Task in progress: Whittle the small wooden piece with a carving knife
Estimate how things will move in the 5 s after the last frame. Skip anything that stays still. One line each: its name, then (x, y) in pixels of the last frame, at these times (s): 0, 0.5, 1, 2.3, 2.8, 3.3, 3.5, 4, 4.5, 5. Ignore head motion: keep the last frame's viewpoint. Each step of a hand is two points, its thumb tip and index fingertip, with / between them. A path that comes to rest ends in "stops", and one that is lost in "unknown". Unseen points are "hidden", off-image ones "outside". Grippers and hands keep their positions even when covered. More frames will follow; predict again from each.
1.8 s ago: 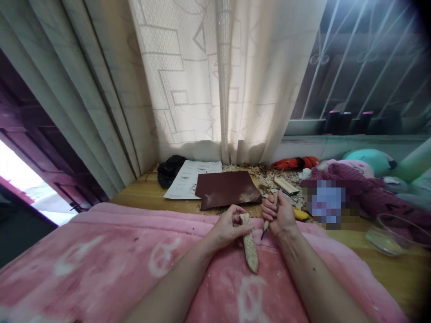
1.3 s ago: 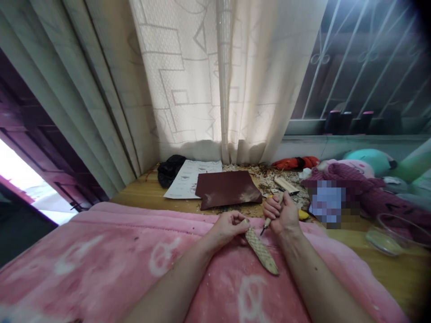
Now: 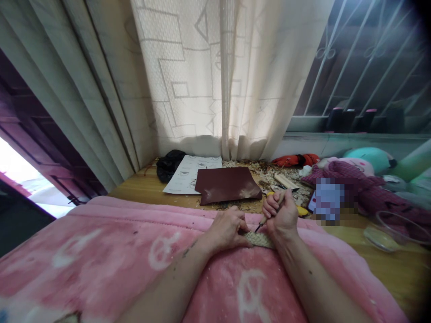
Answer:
wood-handled carving knife: (268, 214) (267, 215) (267, 215) (264, 215) (261, 214) (258, 213) (257, 213) (258, 213) (264, 216) (265, 214)
right hand: (291, 187)/(279, 201) (288, 188)/(277, 201) (290, 189)/(278, 202) (278, 189)/(268, 202) unknown

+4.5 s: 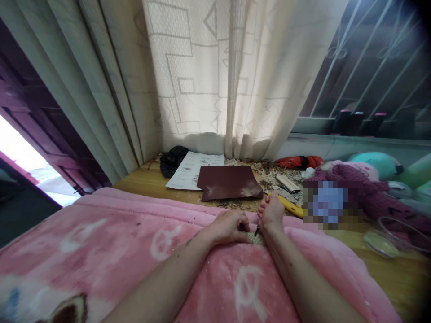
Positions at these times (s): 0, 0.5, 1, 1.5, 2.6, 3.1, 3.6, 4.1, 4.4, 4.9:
right hand: (276, 189)/(269, 201) (281, 184)/(272, 198) (283, 186)/(273, 198) (280, 185)/(271, 199) (261, 184)/(262, 201) (269, 184)/(263, 199) (281, 185)/(275, 200) (278, 185)/(273, 201) (280, 185)/(274, 200) (284, 186)/(274, 200)

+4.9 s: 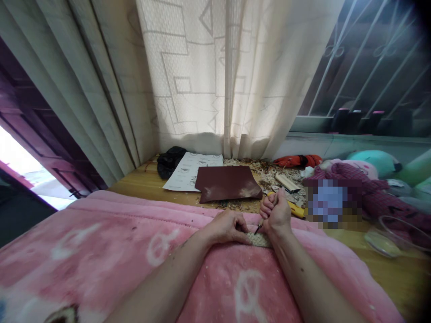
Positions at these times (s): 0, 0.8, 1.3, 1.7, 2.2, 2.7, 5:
wood-handled carving knife: (267, 214) (264, 213) (260, 214) (263, 215) (257, 214) hidden (255, 215)
right hand: (283, 187)/(274, 201) (278, 185)/(271, 201) (272, 184)/(265, 200) (277, 188)/(268, 203) (263, 184)/(259, 201) unknown

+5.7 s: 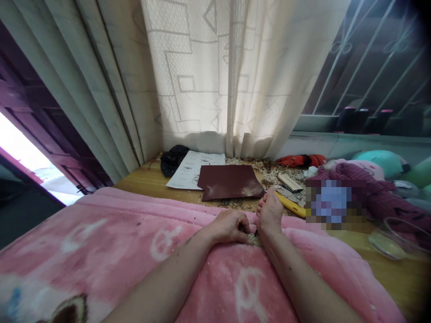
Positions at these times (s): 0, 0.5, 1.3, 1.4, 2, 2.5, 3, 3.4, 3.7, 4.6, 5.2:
wood-handled carving knife: (263, 215) (251, 215) (262, 215) (260, 215) (254, 213) (252, 214) (253, 213) (262, 211) stops
right hand: (271, 187)/(265, 201) (247, 187)/(249, 204) (271, 187)/(265, 201) (269, 186)/(264, 200) (257, 184)/(256, 200) (248, 190)/(251, 209) (249, 183)/(249, 200) (263, 183)/(263, 199) (272, 184)/(269, 199) (280, 185)/(268, 195) (282, 185)/(271, 197)

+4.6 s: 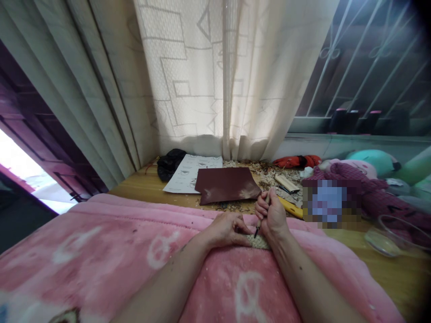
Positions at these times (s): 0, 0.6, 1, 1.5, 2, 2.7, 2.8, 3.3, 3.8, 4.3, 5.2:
wood-handled carving knife: (263, 214) (263, 215) (263, 215) (258, 216) (250, 217) (258, 217) (259, 217) (254, 216) (254, 216) (249, 217) (260, 216)
right hand: (276, 186)/(265, 197) (279, 187)/(268, 199) (278, 188)/(268, 200) (267, 189)/(260, 203) (250, 189)/(249, 205) (267, 188)/(260, 202) (268, 189)/(261, 203) (257, 187)/(254, 203) (257, 185)/(254, 200) (247, 187)/(246, 201) (270, 187)/(263, 200)

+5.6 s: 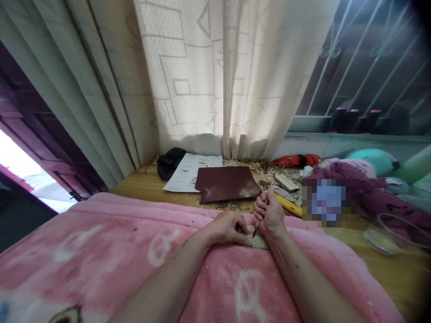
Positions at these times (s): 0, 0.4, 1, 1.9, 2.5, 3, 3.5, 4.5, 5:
wood-handled carving knife: (261, 215) (260, 216) (260, 216) (245, 213) (245, 214) (244, 213) (251, 213) (260, 213) hidden

